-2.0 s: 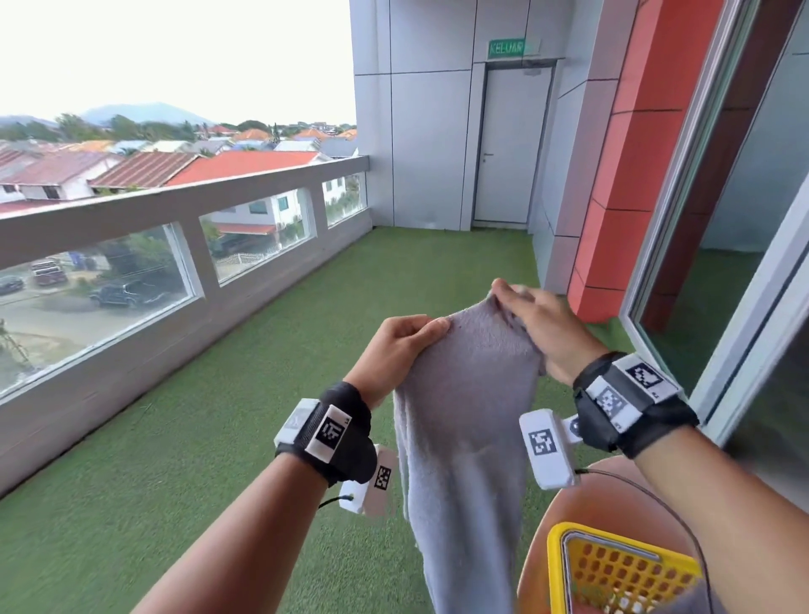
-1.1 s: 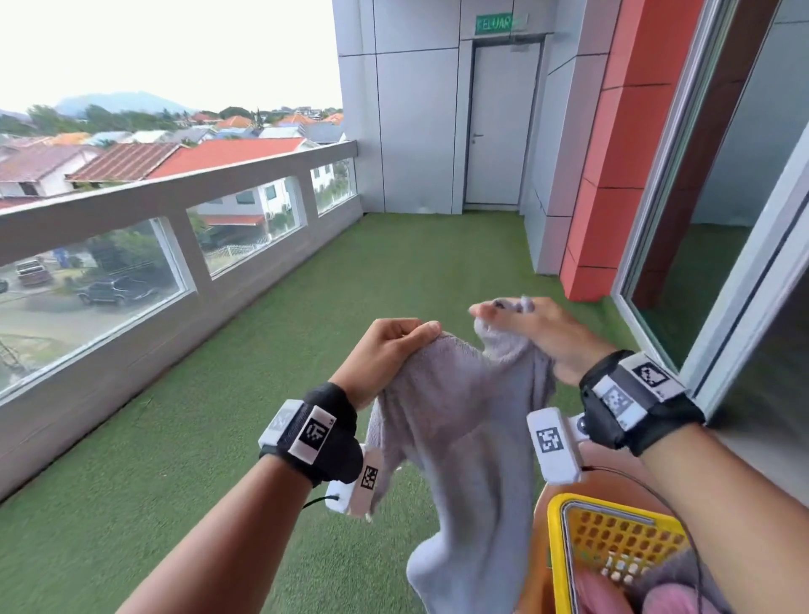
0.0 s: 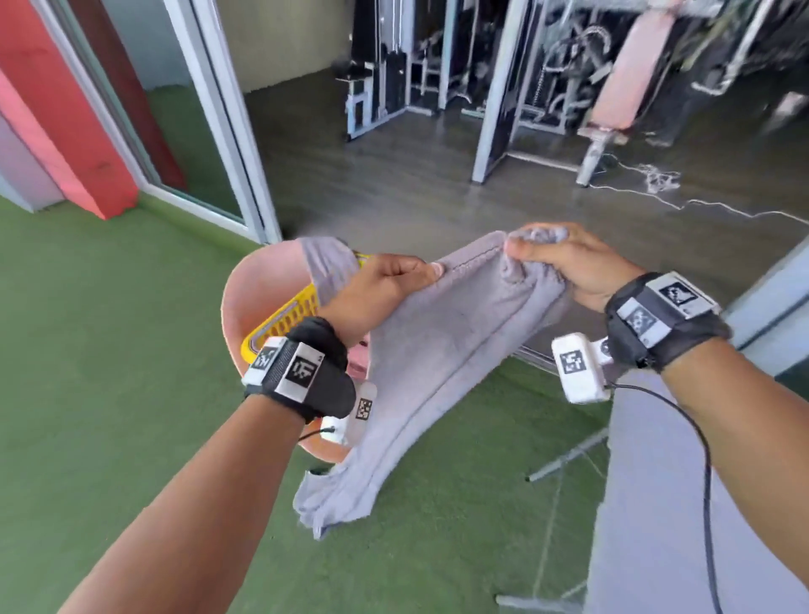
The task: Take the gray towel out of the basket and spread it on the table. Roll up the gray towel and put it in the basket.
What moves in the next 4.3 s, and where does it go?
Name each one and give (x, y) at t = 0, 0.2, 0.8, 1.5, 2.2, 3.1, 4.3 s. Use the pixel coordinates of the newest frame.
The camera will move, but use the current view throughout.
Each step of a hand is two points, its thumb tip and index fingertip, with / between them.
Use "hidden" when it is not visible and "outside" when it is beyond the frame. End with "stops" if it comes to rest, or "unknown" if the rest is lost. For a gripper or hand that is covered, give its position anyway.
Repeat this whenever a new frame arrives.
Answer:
gray towel: (427, 361) (482, 361) (565, 425) (695, 500) (807, 574) outside outside
left hand: (451, 269)/(419, 302) (539, 259)/(523, 287) (597, 486)/(597, 504) outside/(769, 581) outside outside outside
right hand: (504, 250)/(513, 267) (594, 241)/(592, 255) (635, 333)/(665, 351) (754, 526)/(743, 469) outside outside outside

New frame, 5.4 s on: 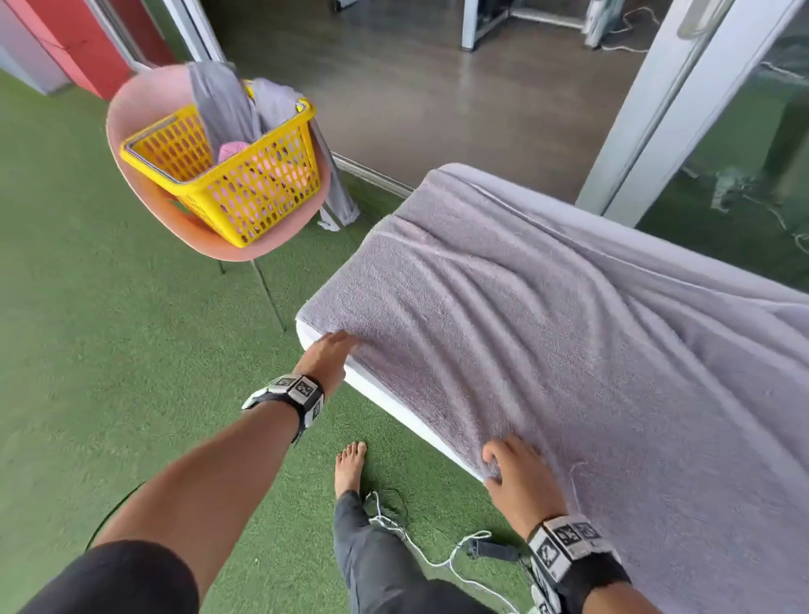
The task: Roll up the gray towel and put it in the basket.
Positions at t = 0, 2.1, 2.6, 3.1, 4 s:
gray towel: (619, 380) (430, 217) (430, 217) (490, 245) (597, 294)

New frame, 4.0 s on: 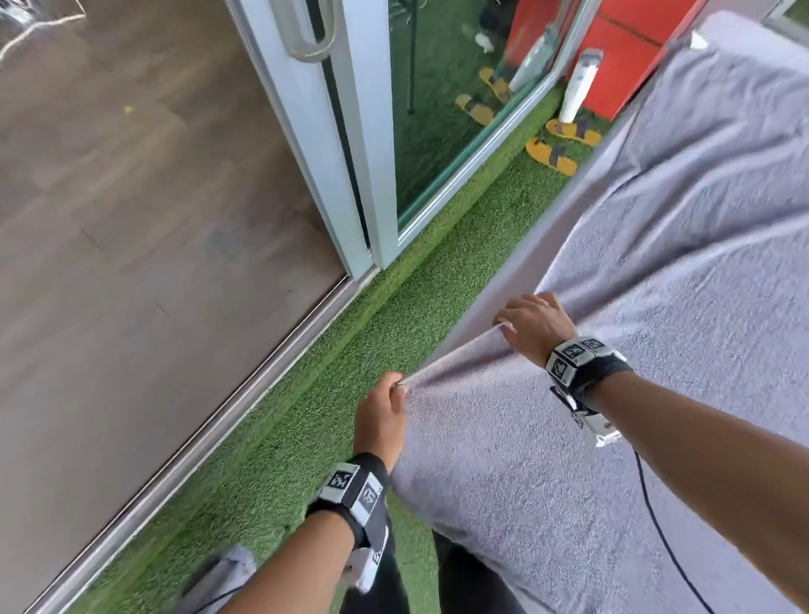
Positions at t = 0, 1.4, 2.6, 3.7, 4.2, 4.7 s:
gray towel: (670, 304) (711, 339) stops

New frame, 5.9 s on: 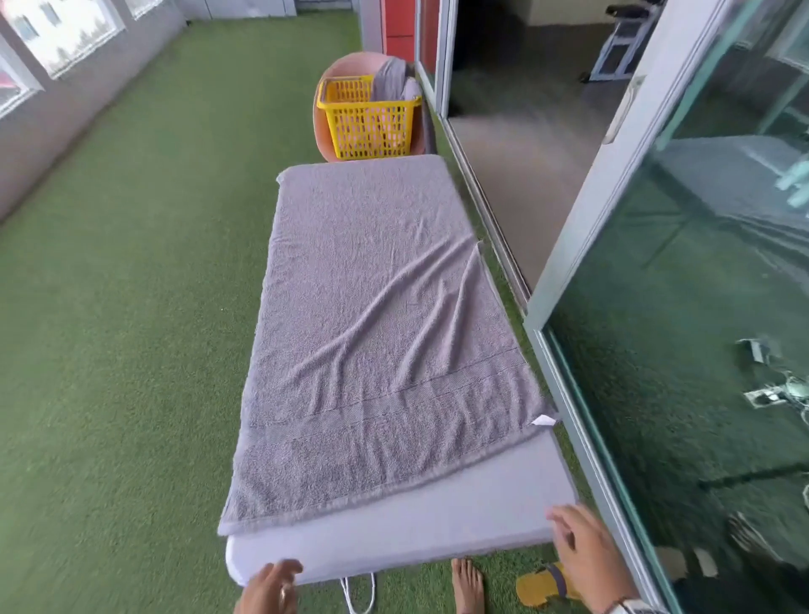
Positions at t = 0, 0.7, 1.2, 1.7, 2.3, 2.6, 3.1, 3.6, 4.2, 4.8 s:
gray towel: (377, 310) (388, 298) (385, 316) (387, 325) (384, 324) (384, 330) (379, 322) (382, 320) stops

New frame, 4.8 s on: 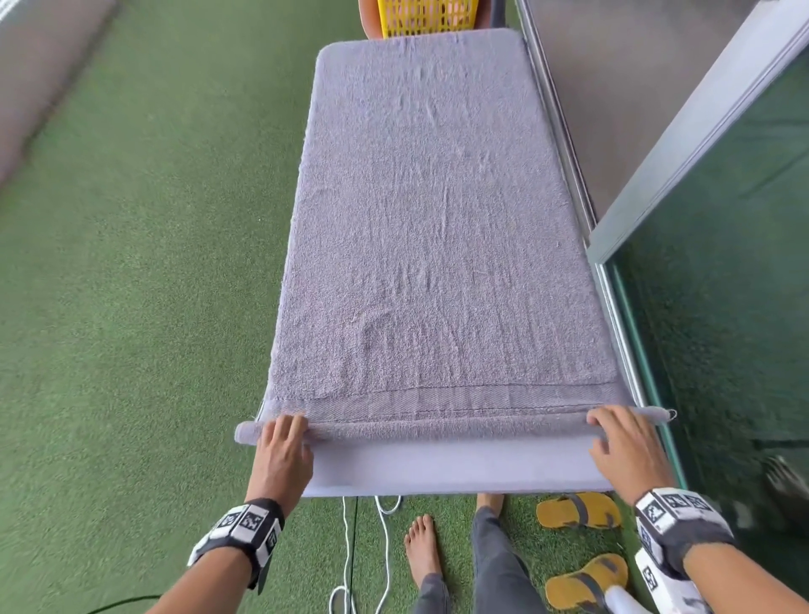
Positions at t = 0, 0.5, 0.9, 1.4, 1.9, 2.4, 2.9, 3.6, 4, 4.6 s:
gray towel: (436, 222) (435, 225) (438, 228) (436, 229) (434, 229) (440, 222) (438, 228) (434, 258) stops
left hand: (295, 457)/(307, 436) (292, 432)/(298, 431) (302, 446)/(312, 430) (290, 451)/(304, 432) (297, 421)/(306, 409) (297, 441)/(317, 416) (298, 445)/(315, 429) (295, 467)/(302, 451) (304, 482)/(314, 470) (310, 479)/(317, 460)
right hand: (601, 451)/(591, 430) (611, 428)/(602, 421) (603, 435)/(588, 412) (599, 435)/(591, 428) (600, 422)/(592, 413) (593, 428)/(577, 407) (596, 435)/(579, 416) (611, 470)/(602, 467) (597, 481)/(585, 459) (586, 467)/(576, 436)

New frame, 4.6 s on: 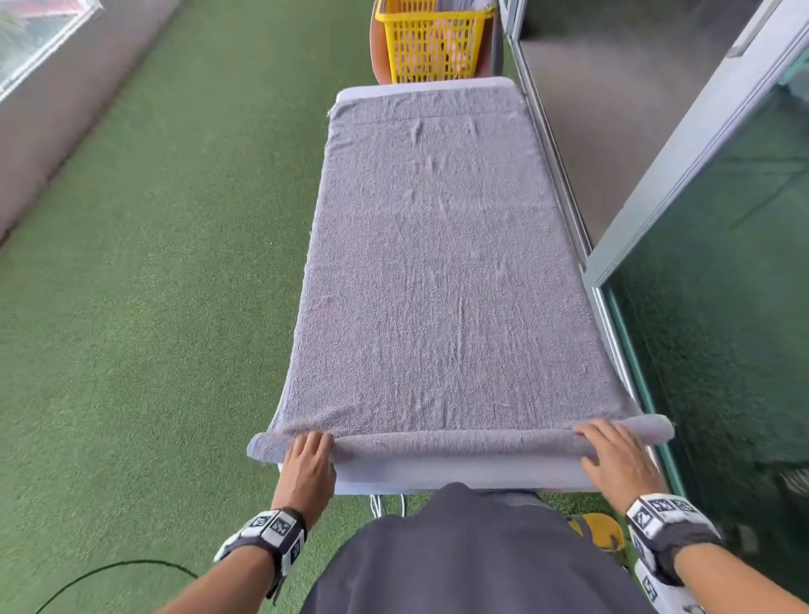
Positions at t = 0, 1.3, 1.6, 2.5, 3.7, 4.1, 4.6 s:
gray towel: (445, 272) (444, 268) (444, 283) (445, 284) (444, 291) (446, 297) (446, 303)
left hand: (325, 477)/(332, 458) (324, 447)/(335, 417) (341, 474)/(345, 463) (329, 487)/(339, 458) (322, 441)/(328, 440) (334, 477)/(335, 459) (337, 474)/(340, 455)
right hand: (585, 467)/(575, 438) (576, 422)/(563, 404) (573, 452)/(566, 443) (591, 475)/(571, 443) (584, 443)/(572, 431) (578, 454)/(568, 437) (567, 459)/(559, 431)

